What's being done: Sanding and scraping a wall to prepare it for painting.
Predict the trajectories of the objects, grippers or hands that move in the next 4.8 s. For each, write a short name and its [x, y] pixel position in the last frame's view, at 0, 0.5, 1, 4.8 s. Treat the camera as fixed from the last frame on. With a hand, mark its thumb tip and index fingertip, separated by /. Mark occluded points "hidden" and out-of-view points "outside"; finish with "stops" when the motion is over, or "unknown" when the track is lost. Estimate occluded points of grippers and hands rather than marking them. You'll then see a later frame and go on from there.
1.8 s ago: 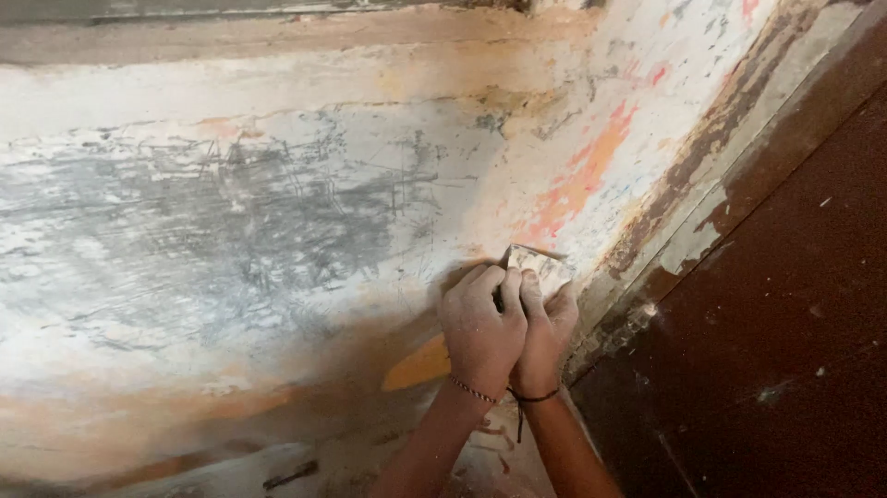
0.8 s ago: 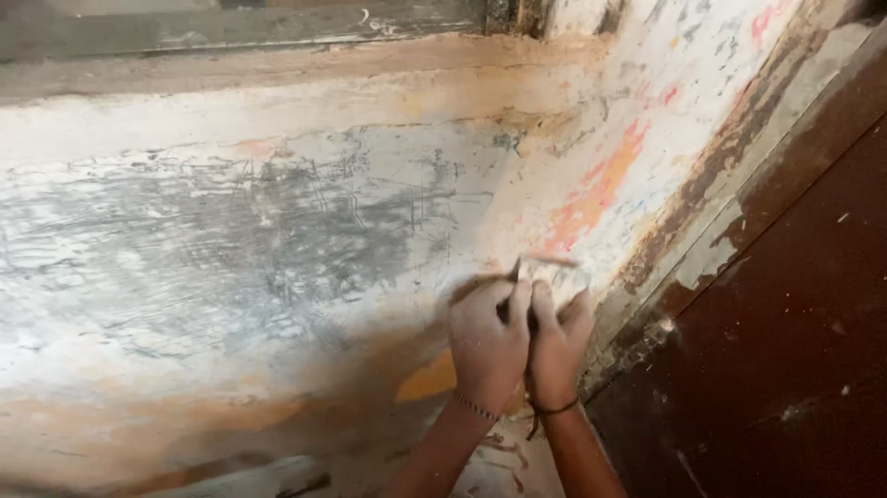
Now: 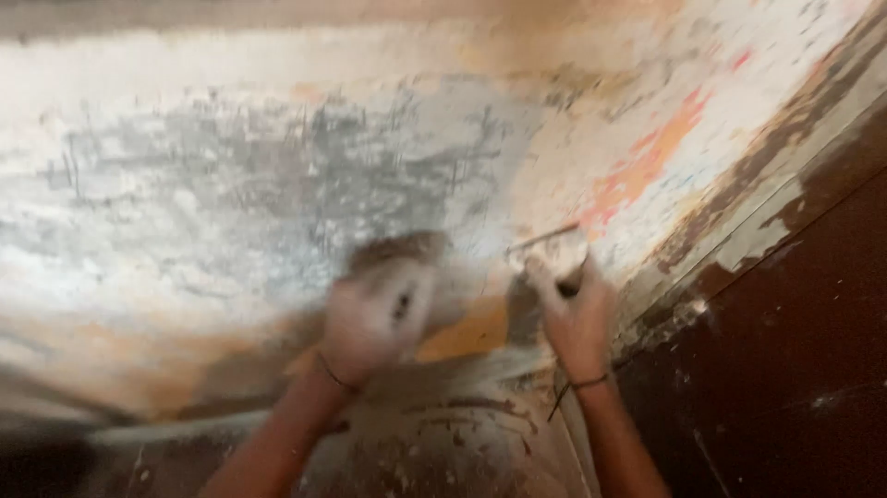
left hand: [429, 281]/[433, 283] [322, 259]/[259, 207] [343, 277]/[270, 210] [114, 350]/[46, 316]
right hand: [535, 264]/[555, 266] [536, 261]/[577, 259] [528, 257]/[566, 253] unknown

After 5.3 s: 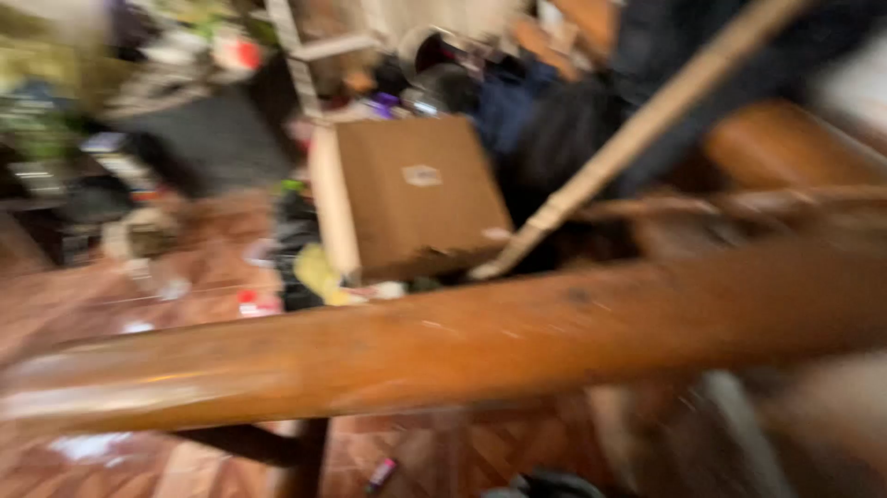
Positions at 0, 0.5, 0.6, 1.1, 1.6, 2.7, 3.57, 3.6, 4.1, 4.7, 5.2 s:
left hand: [710, 350]/[720, 306] outside outside outside outside outside unknown

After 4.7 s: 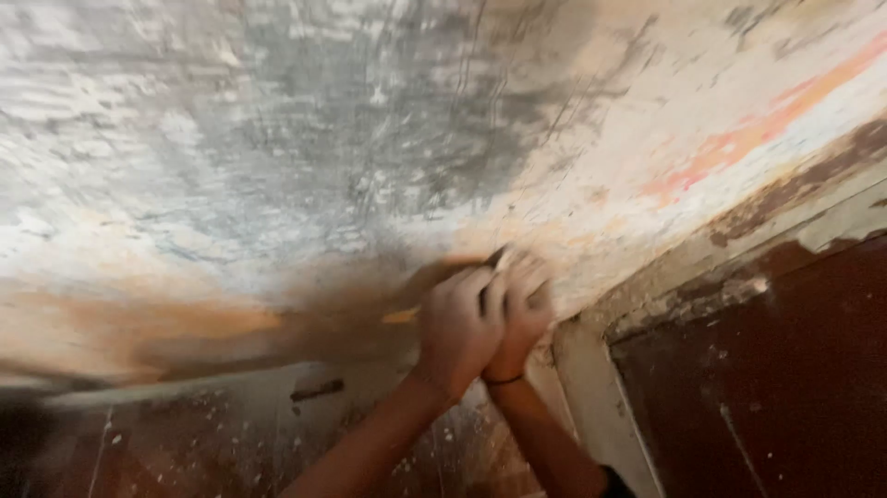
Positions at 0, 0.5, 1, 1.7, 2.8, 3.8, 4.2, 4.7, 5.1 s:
metal putty scraper with wooden handle: [514, 271] [519, 282] [521, 283] [582, 283] [600, 236] [562, 245] [563, 243] [544, 250] [572, 245]
left hand: [501, 272]/[491, 296] [507, 275]/[496, 301] [508, 279]/[493, 301] [470, 305]/[463, 300] [322, 233]/[306, 190] [309, 233]/[307, 190] [301, 236]/[309, 193] [303, 242]/[306, 201] [300, 239]/[301, 202]
right hand: [520, 267]/[501, 278] [522, 269]/[520, 267] [523, 270]/[521, 271] [580, 285]/[591, 277] [557, 250]/[599, 236] [540, 250]/[584, 233] [531, 249]/[578, 239] [537, 240]/[575, 233] [529, 241]/[565, 233]

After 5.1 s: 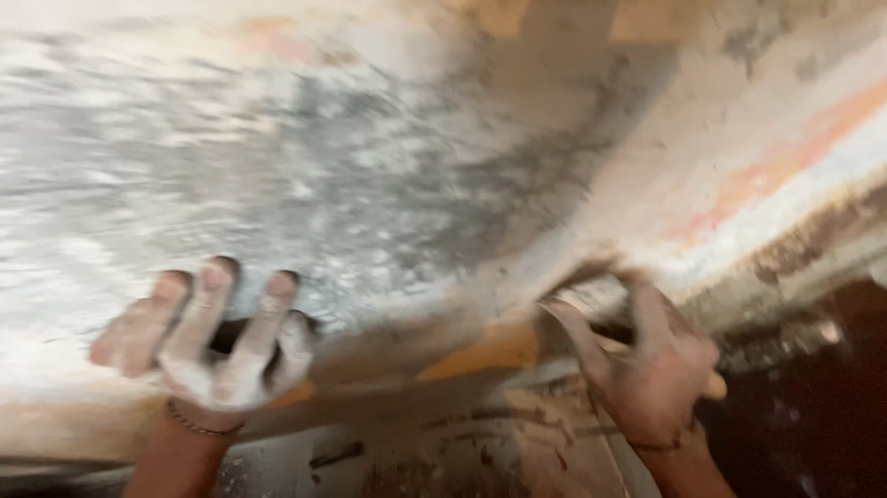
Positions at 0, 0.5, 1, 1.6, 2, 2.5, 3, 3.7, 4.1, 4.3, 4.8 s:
metal putty scraper with wooden handle: [596, 302] [582, 298] [585, 299] [569, 293] [568, 297] [525, 291] [596, 296] [562, 296] [600, 298] [596, 297] [554, 283]
left hand: [278, 312]/[275, 273] [268, 310]/[285, 266] [268, 316]/[290, 274] [270, 307]/[295, 287] [267, 309]/[278, 299] [246, 304]/[264, 292] [258, 303]/[266, 289] [267, 298]/[289, 294] [265, 310]/[301, 287] [275, 301]/[303, 290] [277, 282]/[304, 286]
right hand: [544, 298]/[586, 287] [541, 301]/[588, 289] [554, 297]/[623, 261] [548, 296]/[609, 269] [521, 292]/[565, 266] [488, 289]/[534, 278] [542, 289]/[591, 283] [537, 312]/[580, 300] [569, 285]/[615, 288] [569, 288]/[616, 290] [527, 312]/[572, 288]

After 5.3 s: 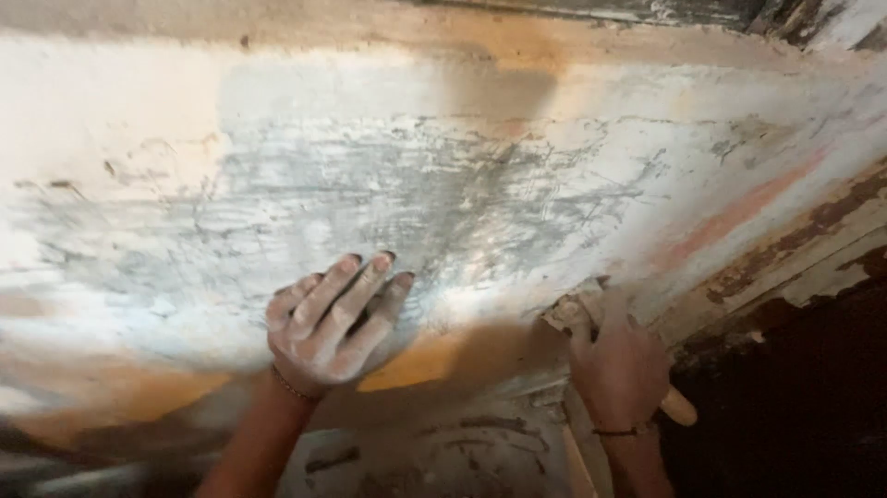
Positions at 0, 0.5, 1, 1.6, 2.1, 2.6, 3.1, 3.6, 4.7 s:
metal putty scraper with wooden handle: [582, 311] [576, 316] [590, 323] [579, 314] [578, 319] [540, 306] [532, 315] [527, 321] [471, 342]
left hand: [400, 290]/[400, 295] [393, 288]/[402, 290] [396, 296]/[403, 295] [375, 306]/[401, 281] [377, 307]/[392, 292] [381, 294]/[402, 280] [393, 285]/[397, 283] [388, 272]/[394, 291] [457, 324]/[445, 342]
right hand: [582, 315]/[609, 303] [583, 318]/[612, 288] [584, 312]/[596, 310] [580, 302]/[587, 319] [577, 301]/[590, 290] [550, 307]/[560, 297] [531, 307]/[544, 298] [525, 312]/[549, 303] [496, 316]/[486, 347]

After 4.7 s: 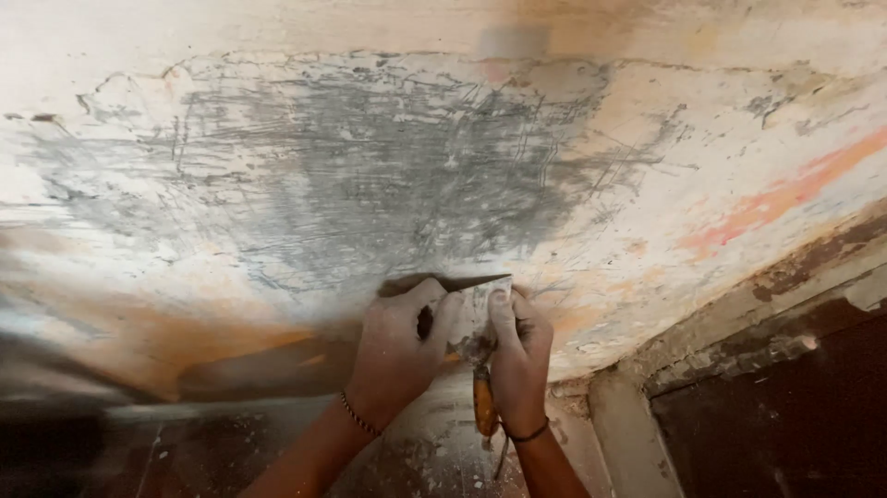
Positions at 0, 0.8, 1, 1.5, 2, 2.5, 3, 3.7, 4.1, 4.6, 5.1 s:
metal putty scraper with wooden handle: [478, 321] [470, 315] [468, 312] [462, 311] [461, 309] [457, 302] [469, 307] [486, 315] [479, 336] stops
left hand: [463, 300]/[450, 318] [449, 293]/[444, 319] [447, 312]/[454, 321] [444, 306]/[454, 318] [447, 304]/[458, 315] [436, 297]/[450, 300] [375, 299]/[392, 308] [456, 312]/[457, 334] [457, 326]/[456, 356] [467, 325]/[464, 353] [457, 332]/[460, 320]
right hand: [506, 297]/[494, 328] [498, 287]/[492, 326] [497, 286]/[482, 319] [493, 285]/[479, 319] [490, 284]/[476, 314] [486, 278]/[478, 314] [447, 288]/[445, 308] [516, 299]/[507, 338] [509, 314]/[502, 354] [522, 309]/[518, 352] [515, 332]/[492, 357]

